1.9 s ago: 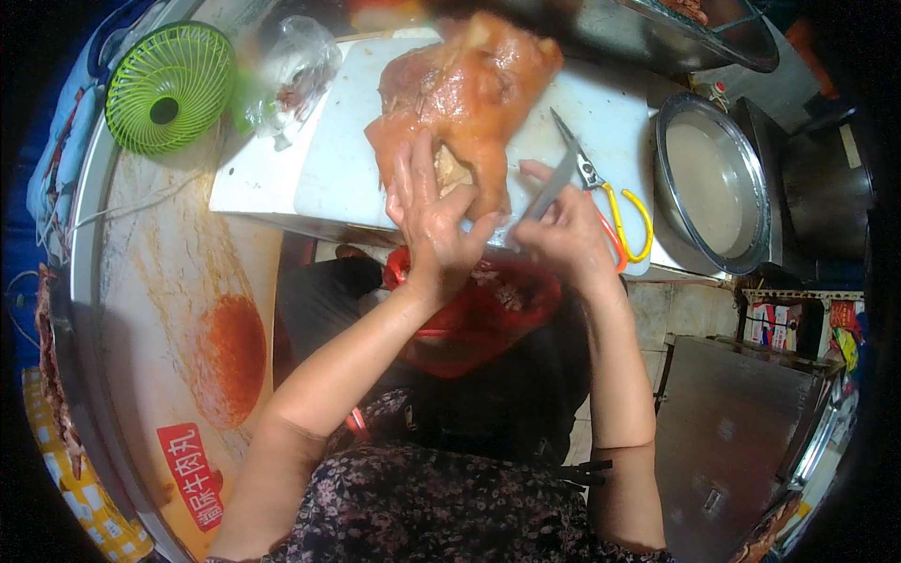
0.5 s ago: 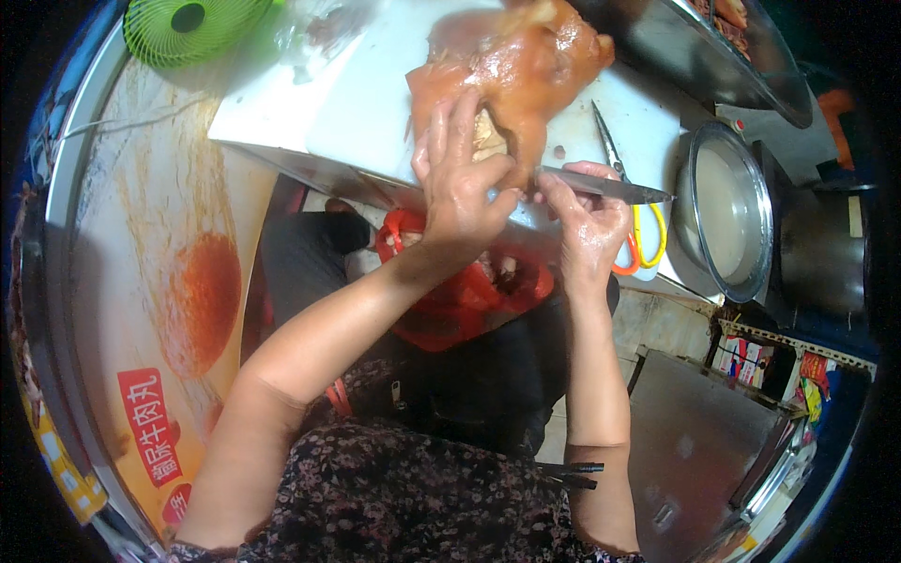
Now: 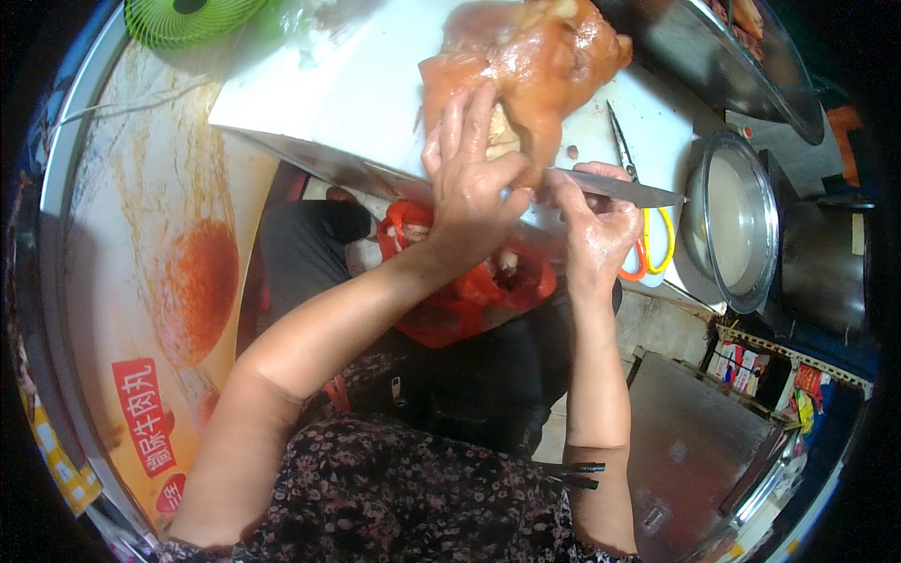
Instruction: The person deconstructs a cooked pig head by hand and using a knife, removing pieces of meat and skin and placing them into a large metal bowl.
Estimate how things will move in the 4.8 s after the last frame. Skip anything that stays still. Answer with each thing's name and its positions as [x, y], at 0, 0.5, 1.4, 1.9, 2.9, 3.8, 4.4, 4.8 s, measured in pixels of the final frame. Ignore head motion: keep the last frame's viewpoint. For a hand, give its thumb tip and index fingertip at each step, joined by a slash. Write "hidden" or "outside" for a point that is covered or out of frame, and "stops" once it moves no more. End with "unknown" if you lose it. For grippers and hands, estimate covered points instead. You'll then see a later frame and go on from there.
small steel knife: [617, 189] [617, 184] [594, 194] [593, 205] [598, 219] [632, 220] [715, 196] [803, 224]
right hand: [554, 173]/[571, 169] [555, 171]/[571, 169] [543, 177]/[557, 176] [541, 186]/[558, 184] [551, 190]/[573, 188] [588, 187]/[606, 187] [714, 212]/[713, 206] [779, 209]/[779, 199]

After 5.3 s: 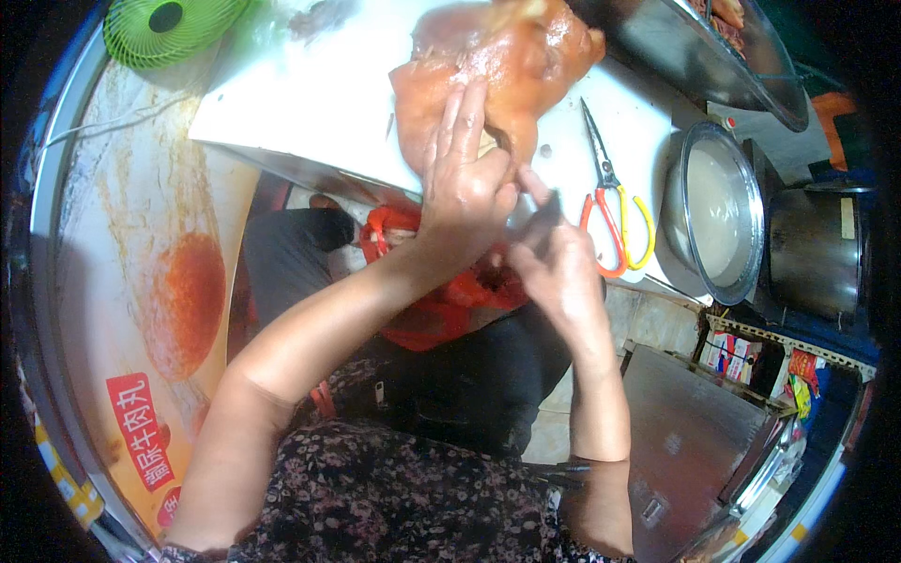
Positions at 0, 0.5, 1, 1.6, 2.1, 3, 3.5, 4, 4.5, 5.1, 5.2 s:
small steel knife: [535, 224] [531, 201] [597, 164] [605, 170] [610, 175] [612, 166] [613, 164] [599, 160] [593, 158] [629, 163] [624, 169]
right hand: [526, 248]/[532, 172] [518, 230]/[535, 158] [529, 156]/[540, 154] [538, 159]/[551, 158] [540, 160]/[552, 160] [543, 157]/[555, 156] [544, 157]/[555, 158] [535, 156]/[546, 159] [533, 155]/[545, 155] [560, 156]/[573, 152] [554, 176]/[566, 155]

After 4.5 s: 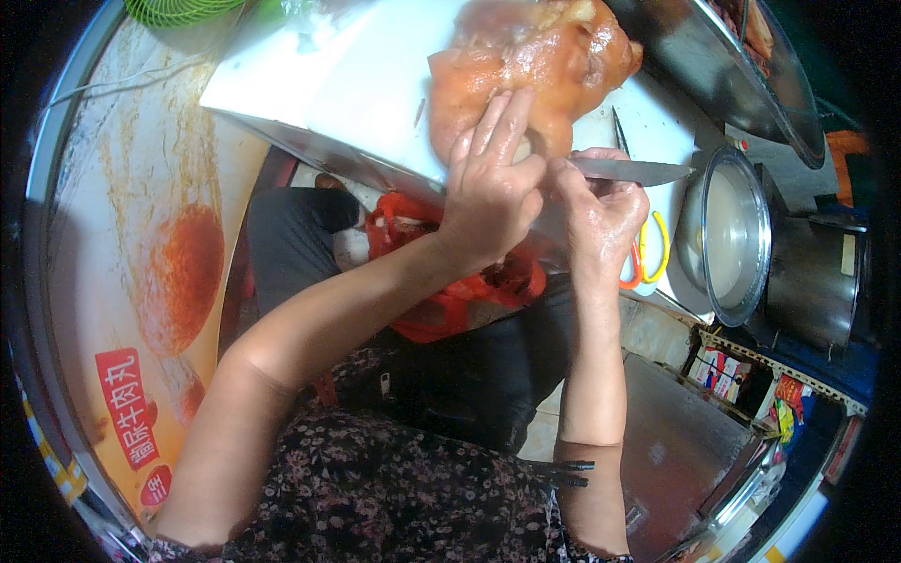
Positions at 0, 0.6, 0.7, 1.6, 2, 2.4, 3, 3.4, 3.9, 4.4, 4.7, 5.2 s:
small steel knife: [624, 170] [658, 180] [652, 186] [555, 192] [629, 145] [629, 149] [621, 151] [625, 156] [634, 158] [625, 154] [631, 161] [580, 243]
right hand: [565, 159]/[577, 161] [592, 164]/[604, 162] [583, 184]/[597, 164] [530, 215]/[556, 139] [570, 148]/[583, 143] [564, 147]/[576, 145] [560, 150]/[573, 147] [563, 151]/[577, 148] [570, 148]/[584, 146] [565, 149]/[580, 147] [566, 151]/[579, 149] [543, 257]/[563, 198]

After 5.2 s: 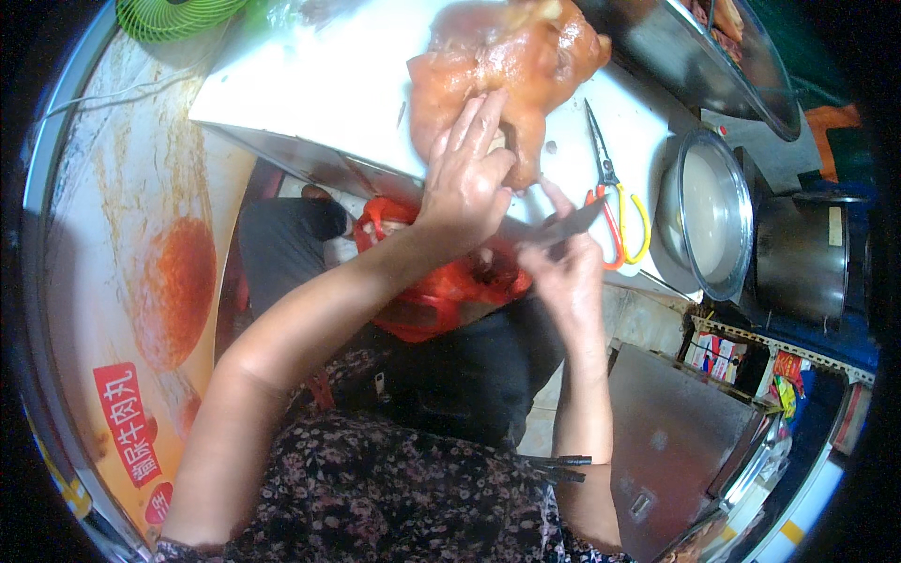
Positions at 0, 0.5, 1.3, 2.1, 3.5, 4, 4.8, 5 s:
small steel knife: [562, 228] [511, 227] [530, 218] [603, 187] [609, 189] [617, 212] [511, 239] [511, 238]
right hand: [527, 244]/[542, 187] [509, 258]/[533, 174] [499, 245]/[540, 163] [542, 172]/[556, 169] [548, 172]/[562, 170] [567, 197]/[577, 200] [501, 225]/[484, 223] [500, 225]/[486, 231]

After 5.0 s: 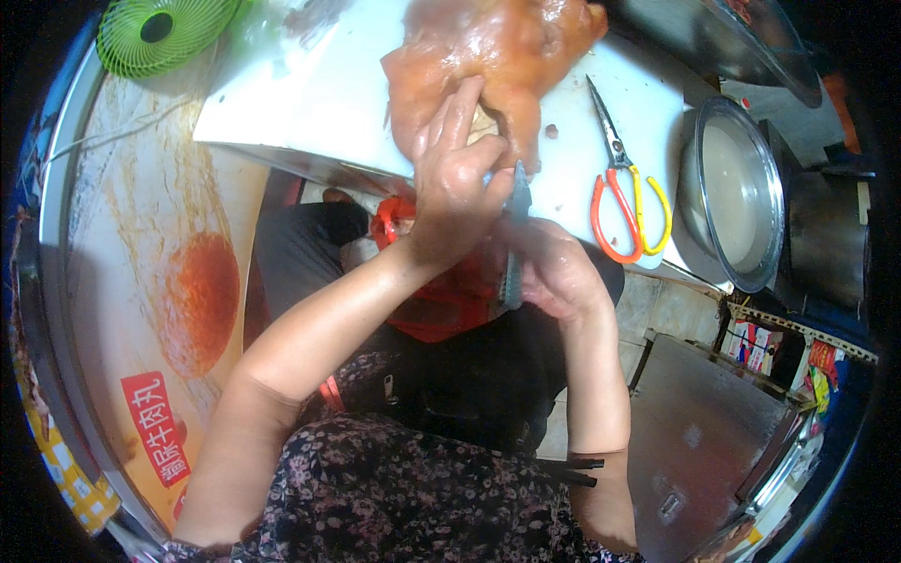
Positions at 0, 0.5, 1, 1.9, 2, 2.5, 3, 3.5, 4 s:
small steel knife: [515, 234] [518, 232] [521, 232] [598, 195] [594, 200] [599, 191] [617, 185] [538, 238] [546, 228]
right hand: [502, 221]/[488, 228] [506, 216]/[495, 236] [509, 214]/[496, 230] [538, 181]/[558, 171] [537, 177]/[557, 168] [536, 169]/[555, 164] [558, 162]/[579, 159] [514, 245]/[522, 184] [516, 239]/[532, 190]

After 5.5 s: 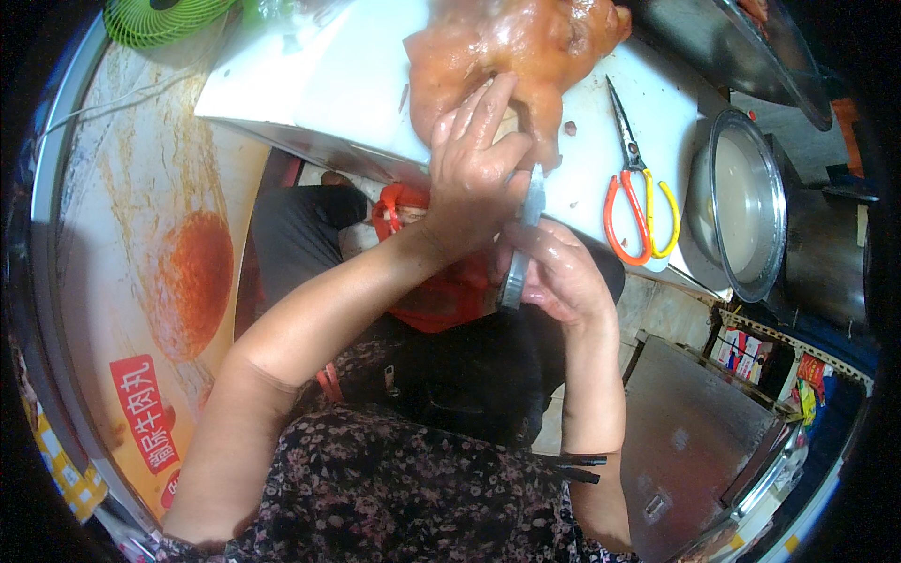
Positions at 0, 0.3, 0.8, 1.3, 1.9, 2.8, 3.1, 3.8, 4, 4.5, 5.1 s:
small steel knife: [524, 236] [528, 235] [534, 234] [626, 208] [613, 209] [611, 201] [617, 201] [613, 194] [625, 202] [785, 202] [735, 203]
left hand: [528, 164]/[523, 142] [529, 154]/[528, 143] [527, 157]/[528, 146] [526, 171]/[527, 144] [530, 175]/[528, 148] [528, 174]/[526, 148] [528, 174]/[527, 147] [529, 176]/[534, 149] [530, 177]/[534, 148] [512, 179]/[518, 143] [519, 197]/[544, 151]
right hand: [515, 227]/[502, 251] [516, 224]/[505, 250] [518, 219]/[514, 250] [567, 189]/[591, 178] [564, 176]/[585, 173] [556, 175]/[577, 173] [558, 173]/[578, 172] [557, 170]/[576, 169] [571, 170]/[590, 171] [744, 179]/[754, 173] [737, 209]/[738, 209]

